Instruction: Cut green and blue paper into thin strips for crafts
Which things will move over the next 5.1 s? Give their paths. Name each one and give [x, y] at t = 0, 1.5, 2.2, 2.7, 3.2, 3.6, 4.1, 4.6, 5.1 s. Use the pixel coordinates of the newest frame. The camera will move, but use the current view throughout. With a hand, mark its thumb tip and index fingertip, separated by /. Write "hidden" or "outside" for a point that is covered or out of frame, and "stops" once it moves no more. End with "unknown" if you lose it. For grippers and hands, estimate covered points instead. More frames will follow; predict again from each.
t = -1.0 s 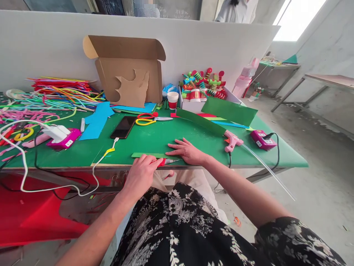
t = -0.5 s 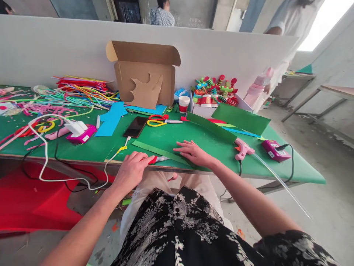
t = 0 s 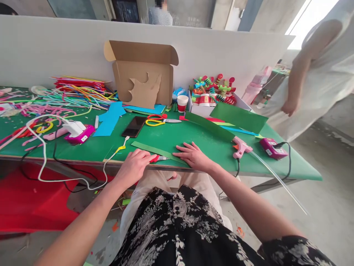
red utility knife: [153, 159] [163, 161] [163, 163] [165, 163] [170, 164] [170, 161] [168, 163] [172, 164] [173, 166]
green paper strip: [165, 154] [166, 155] [168, 156] [169, 156] [166, 159] [173, 157] [170, 157] stops
left hand: [147, 160]/[157, 158] [155, 162]/[165, 159] [156, 164]/[166, 161] [157, 164]/[168, 161] [162, 165]/[172, 162] [162, 163]/[172, 159] [161, 164]/[171, 162] [164, 165]/[174, 162] [167, 166]/[176, 164]
right hand: [181, 157]/[172, 154] [181, 157]/[172, 154] [192, 162]/[185, 160] stops

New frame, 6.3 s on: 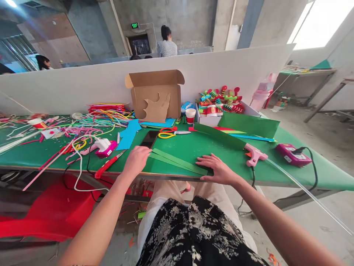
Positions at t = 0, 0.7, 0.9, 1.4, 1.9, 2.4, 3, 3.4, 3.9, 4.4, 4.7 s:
green paper strip: [176, 165] [181, 163] [171, 160] [133, 193] [143, 193] [176, 203] [190, 170] [182, 165] [180, 165] [184, 164] [185, 166]
green paper strip: [177, 160] [182, 156] [175, 152] [174, 158] [217, 133] stops
left hand: [147, 154]/[152, 152] [157, 149]/[156, 151] [138, 154]/[137, 158] [122, 177]/[122, 178] [129, 180]/[132, 182] [170, 172]/[172, 180] [166, 171]/[173, 171] [166, 166]/[171, 165] [176, 165]/[177, 166] [174, 162]/[175, 167] [174, 163]/[172, 169]
right hand: [199, 180]/[194, 164] [198, 177]/[194, 162] [190, 174]/[189, 160] [191, 166]/[189, 164] [224, 132]/[222, 126] [170, 182]/[166, 160] [210, 173]/[203, 161] [181, 172]/[179, 169] [181, 167]/[181, 167] [190, 162]/[190, 167] [190, 164]/[194, 167]

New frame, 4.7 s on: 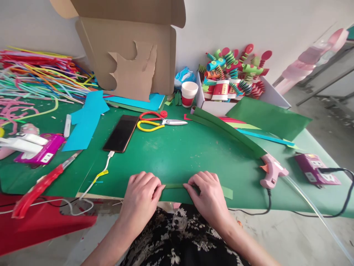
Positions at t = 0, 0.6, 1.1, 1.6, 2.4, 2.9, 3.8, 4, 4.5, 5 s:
green paper strip: [177, 186] [177, 186] [177, 185] [177, 184] [191, 186] [195, 188] stops
left hand: [161, 182]/[158, 191] [161, 180]/[158, 188] [162, 180]/[158, 188] [165, 190]/[171, 185] [177, 199]/[188, 187] [176, 201]/[189, 190] [175, 202]/[191, 190] [174, 201]/[191, 190] [172, 199]/[190, 187] [174, 200]/[191, 186]
right hand: [185, 182]/[190, 188] [186, 181]/[191, 188] [185, 181]/[191, 187] [185, 182]/[190, 187] [218, 188]/[210, 188] [224, 189]/[221, 194] [230, 190]/[232, 197] [229, 190]/[234, 198] [229, 185]/[234, 193] [229, 182]/[235, 191]

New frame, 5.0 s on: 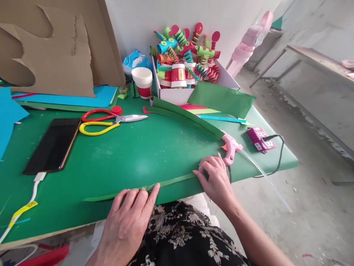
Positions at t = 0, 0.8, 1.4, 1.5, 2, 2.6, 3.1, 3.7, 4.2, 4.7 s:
green paper strip: [160, 185] [154, 187] [156, 186] [156, 186] [157, 186] [157, 186] [158, 186] [157, 186] [152, 188] [156, 187]
left hand: [139, 205]/[157, 184] [139, 204]/[157, 187] [138, 204]/[157, 186] [139, 203]/[157, 186] [138, 205]/[157, 186] [137, 204]/[157, 186] [139, 205]/[157, 185] [139, 205]/[157, 185] [141, 205]/[154, 191] [138, 206]/[157, 186]
right hand: [195, 168]/[201, 175] [160, 225]/[161, 185] [169, 217]/[172, 183] [171, 215]/[174, 183] [200, 170]/[198, 172] [201, 173]/[203, 179] [193, 165]/[195, 167] [197, 174]/[199, 180] [152, 233]/[152, 187] [166, 212]/[174, 177]

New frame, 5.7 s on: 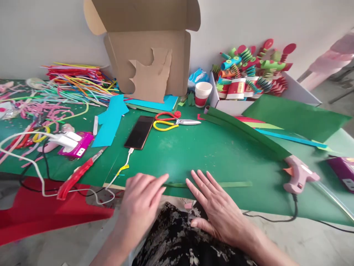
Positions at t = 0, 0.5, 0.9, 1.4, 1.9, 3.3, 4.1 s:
left hand: [163, 187]/[170, 177] [153, 183]/[160, 188] [152, 181]/[156, 187] [152, 179]/[151, 187] [155, 182]/[160, 176] [176, 178]/[174, 188] [175, 177]/[174, 187]
right hand: [188, 230]/[185, 181] [187, 230]/[181, 185] [186, 229]/[181, 185] [185, 224]/[182, 181] [186, 221]/[182, 182] [193, 214]/[186, 182] [191, 217]/[184, 183]

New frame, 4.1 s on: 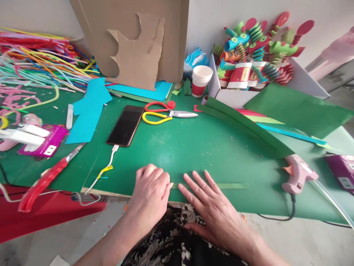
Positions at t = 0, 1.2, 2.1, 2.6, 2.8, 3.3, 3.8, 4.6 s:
green paper strip: [180, 185] [172, 185] [169, 183] [170, 184] [173, 183] stops
left hand: [169, 179]/[167, 190] [143, 186]/[146, 184] [137, 181]/[137, 191] [137, 180]/[139, 179] [176, 219]/[173, 188] [179, 217]/[165, 183] [161, 213]/[151, 179] [150, 208]/[151, 184]
right hand: [186, 221]/[178, 186] [172, 222]/[166, 186] [171, 215]/[165, 184] [172, 213]/[164, 184] [174, 214]/[164, 186] [174, 213]/[163, 185] [176, 210]/[163, 185] [173, 215]/[170, 184]

